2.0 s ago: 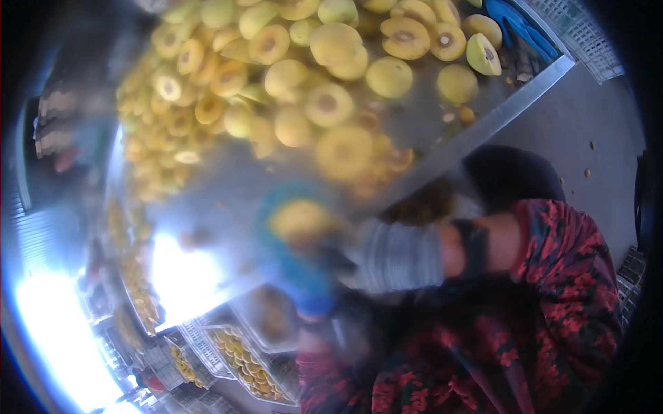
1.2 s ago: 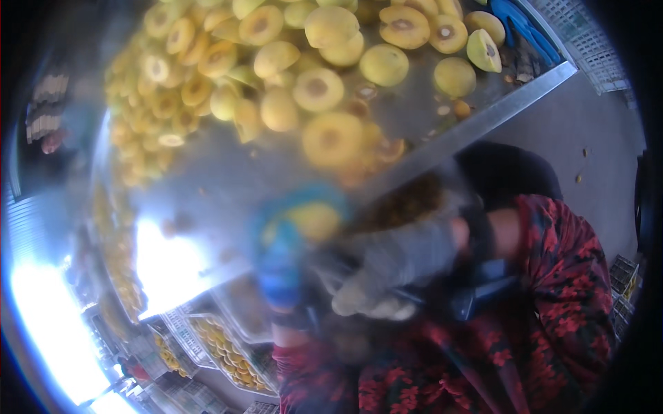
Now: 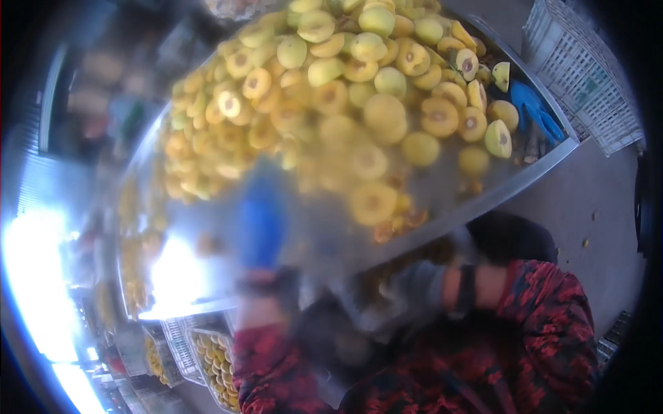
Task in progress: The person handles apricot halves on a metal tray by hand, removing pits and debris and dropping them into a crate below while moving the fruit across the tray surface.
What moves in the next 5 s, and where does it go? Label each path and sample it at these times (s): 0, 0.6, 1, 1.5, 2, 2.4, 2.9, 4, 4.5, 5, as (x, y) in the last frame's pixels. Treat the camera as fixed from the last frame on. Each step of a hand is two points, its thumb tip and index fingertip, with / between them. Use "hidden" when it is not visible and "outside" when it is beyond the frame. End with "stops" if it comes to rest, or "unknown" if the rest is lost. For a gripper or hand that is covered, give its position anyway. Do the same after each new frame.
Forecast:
yellow apricot half: hidden hidden (327, 233) (350, 242) (338, 245) (312, 241) (324, 250) (331, 252) (355, 250) (355, 259)
metal pitting knife: hidden hidden hidden hidden hidden (353, 267) hidden hidden hidden (368, 303)
left hand: (281, 197)/(278, 162) (308, 196)/(297, 177) (331, 241)/(330, 219) (362, 245)/(346, 222) (319, 246)/(327, 221) (263, 235)/(303, 208) (268, 257)/(301, 213) (296, 246)/(305, 219) (342, 255)/(351, 232) (331, 268)/(356, 239)
right hand: (394, 301)/(389, 295) (379, 249)/(377, 222) (362, 235)/(360, 209) (359, 238)/(353, 224) (340, 252)/(332, 232) (345, 284)/(341, 260) (346, 276)/(342, 256) (314, 278)/(303, 268) (352, 311)/(341, 301) (362, 327)/(364, 333)

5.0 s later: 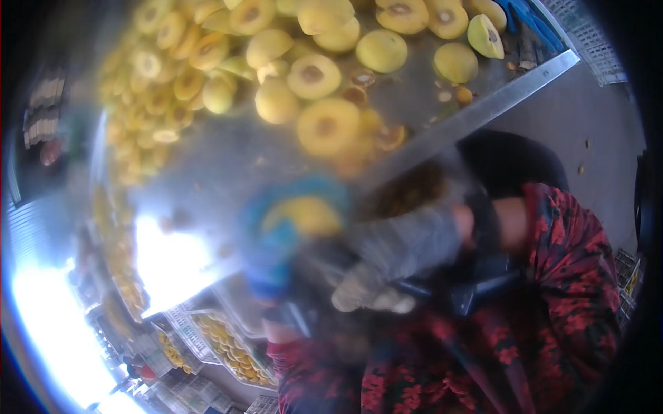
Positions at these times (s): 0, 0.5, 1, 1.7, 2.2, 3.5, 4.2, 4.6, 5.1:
yellow apricot half: (302, 215) (293, 190) hidden hidden hidden hidden hidden hidden hidden
yellow apricot half: (277, 101) (277, 101) (277, 101) (235, 128) (253, 193) (270, 183) (317, 201) (295, 201) hidden
metal pitting knife: (340, 269) hidden hidden hidden (315, 200) hidden (328, 242) (334, 243) hidden
left hand: (271, 235)/(309, 181) (258, 191)/(275, 151) (209, 283)/(193, 271) (217, 129)/(234, 111) (245, 185)/(246, 156) (215, 212)/(240, 152) (284, 192)/(300, 171) (268, 184)/(271, 162) (208, 275)/(193, 261)
right hand: (337, 307)/(343, 309) (337, 260)/(331, 239) (388, 240)/(390, 233) (377, 246)/(366, 239) (323, 209)/(327, 195) (313, 245)/(301, 227) (339, 273)/(341, 278) (332, 273)/(327, 255) (381, 251)/(384, 236)

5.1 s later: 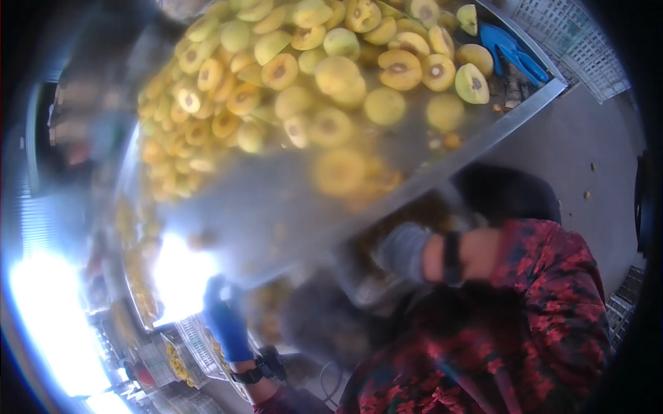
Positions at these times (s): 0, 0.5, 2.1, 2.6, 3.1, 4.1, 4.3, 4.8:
large apricot half: (339, 172) (350, 169) (273, 226) (279, 222) (289, 229) (285, 227) (273, 229) hidden
metal pitting knife: hidden hidden hidden hidden (320, 266) (342, 255) hidden hidden
left hand: (229, 288)/(217, 275) (347, 186)/(333, 166) (283, 218)/(273, 206) (249, 226)/(263, 205) (272, 234)/(288, 213) (270, 219)/(288, 194) (259, 218)/(274, 197) (216, 311)/(212, 306)
right hand: (382, 278)/(386, 265) (380, 283)/(384, 274) (313, 244)/(308, 232) (314, 259)/(308, 247) (314, 295)/(306, 282) (364, 273)/(358, 255) (370, 272)/(364, 254) (373, 253)/(368, 243)

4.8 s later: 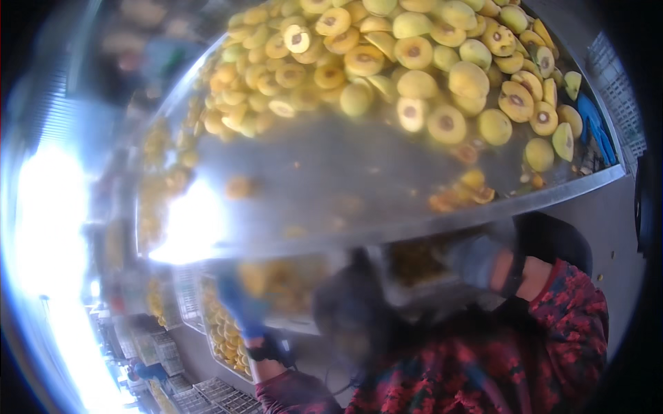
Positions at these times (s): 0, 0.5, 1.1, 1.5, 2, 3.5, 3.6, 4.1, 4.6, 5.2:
orange apricot half: (240, 187) (247, 189) (299, 213) (384, 188) (391, 201) (429, 214) (425, 212) (410, 205) (255, 261) hidden
metal pitting knife: hidden hidden hidden (425, 210) hidden (449, 258) (446, 257) hidden hidden hidden
white plastic crate of apricot halves: (282, 288) (282, 288) (282, 288) (282, 288) (282, 288) (282, 288) (282, 288) (282, 288) (282, 288) (310, 272)
left hand: (246, 266)/(240, 259) (234, 184)/(224, 181) (279, 207)/(298, 198) (395, 183)/(377, 159) (367, 191)/(382, 169) (412, 210)/(441, 185) (409, 202)/(433, 180) (410, 197)/(404, 176) (237, 259)/(245, 231) (315, 313)/(314, 311)
right hand: (438, 256)/(432, 246) (423, 273)/(424, 267) (412, 278)/(407, 247) (430, 210)/(431, 204) (426, 210)/(415, 225) (446, 280)/(450, 289) (447, 280)/(452, 289) (439, 261)/(439, 250) (461, 259)/(457, 254) (466, 266)/(458, 251)

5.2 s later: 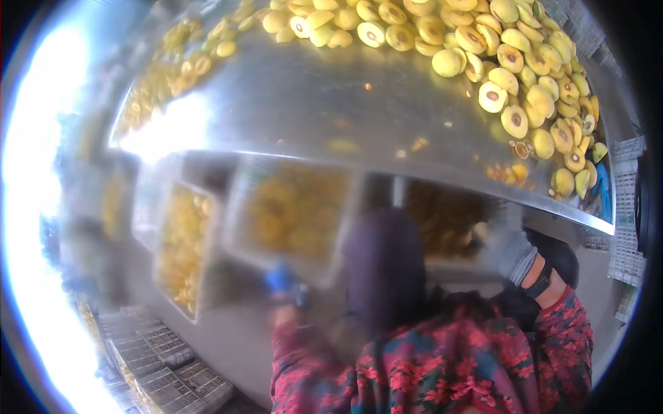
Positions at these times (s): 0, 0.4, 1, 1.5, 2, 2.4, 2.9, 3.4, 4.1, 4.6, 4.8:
yellow apricot half: (503, 81) (503, 81) (503, 81) (503, 81) (501, 95) (498, 108) (493, 129) (502, 138) (526, 141) (531, 147) (521, 156)
small pale apricot piece: (492, 97) (492, 97) (492, 97) (492, 97) (481, 120) (495, 118) stops
metal pitting knife: hidden hidden hidden hidden hidden hidden (516, 166) (503, 173) hidden hidden hidden
white plastic crate of apricot halves: (293, 214) (296, 216) (296, 232) (348, 219) stops
left hand: (284, 261)/(283, 258) (291, 273)/(293, 268) (287, 295)/(288, 301) (404, 133)/(406, 103) (478, 102)/(476, 79) (470, 106)/(473, 76) (481, 117)/(482, 109) (487, 151)/(505, 133) (518, 131)/(507, 117) (521, 133)/(512, 119) (515, 131)/(502, 127)
right hand: (481, 248)/(479, 231) (491, 251)/(494, 230) (476, 248)/(477, 229) (456, 253)/(458, 240) (480, 242)/(479, 228) (488, 227)/(483, 211) (513, 183)/(514, 166) (511, 176)/(504, 171) (466, 179)/(456, 172) (453, 196)/(449, 173) (455, 209)/(457, 176)

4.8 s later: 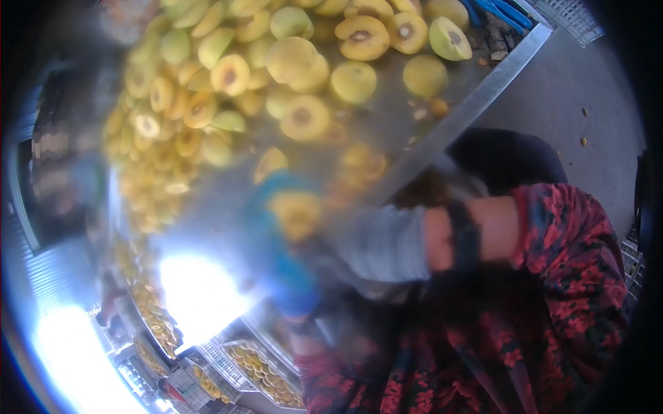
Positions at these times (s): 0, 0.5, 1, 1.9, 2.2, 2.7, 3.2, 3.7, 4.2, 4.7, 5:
yellow apricot half: (294, 213) (266, 211) (291, 212) (332, 246) (269, 244) (266, 237) (287, 241) (312, 238) (345, 228) (318, 213) (308, 231)
left hand: (254, 219)/(274, 178) (208, 223)/(239, 171) (271, 209)/(267, 173) (311, 241)/(311, 202) (266, 232)/(255, 191) (238, 230)/(246, 183) (279, 225)/(259, 186) (286, 237)/(288, 191) (313, 222)/(319, 184) (297, 208)/(281, 178) (293, 218)/(279, 186)
right hand: (333, 267)/(312, 235) (386, 256)/(371, 232) (327, 248)/(322, 227) (365, 264)/(359, 248) (419, 260)/(413, 248) (422, 237)/(414, 224) (373, 273)/(370, 245) (357, 251)/(355, 231) (390, 245)/(388, 229) (404, 202)/(394, 193) (392, 236)/(385, 217)

